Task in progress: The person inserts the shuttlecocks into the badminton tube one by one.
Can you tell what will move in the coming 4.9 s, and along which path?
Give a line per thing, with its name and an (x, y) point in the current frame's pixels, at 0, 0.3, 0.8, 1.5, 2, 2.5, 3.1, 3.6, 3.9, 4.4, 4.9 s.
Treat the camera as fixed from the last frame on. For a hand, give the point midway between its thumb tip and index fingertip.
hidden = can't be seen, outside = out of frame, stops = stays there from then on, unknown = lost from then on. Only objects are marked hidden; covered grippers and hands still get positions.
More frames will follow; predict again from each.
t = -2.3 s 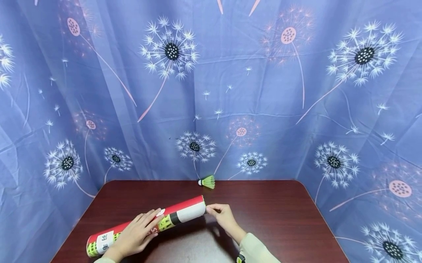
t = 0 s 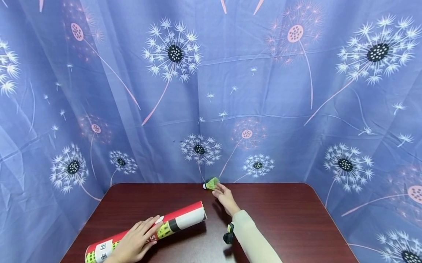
green shuttlecock: (212, 184) (214, 189) (214, 197) (220, 195) (220, 198) (217, 202) (214, 206) (213, 206) (213, 207) stops
right hand: (217, 188) (219, 191) (223, 195) (229, 197) (230, 199) (229, 204) (222, 211) (221, 210) (220, 210) (217, 211) (215, 212)

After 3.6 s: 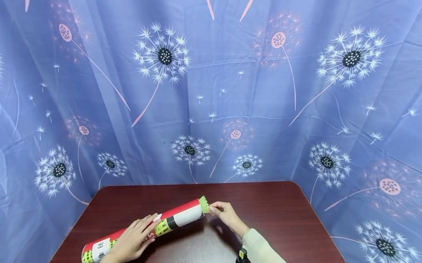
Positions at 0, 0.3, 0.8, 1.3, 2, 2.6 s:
right hand: (211, 209) (211, 209) (207, 210) (206, 210) (205, 212) (226, 207)

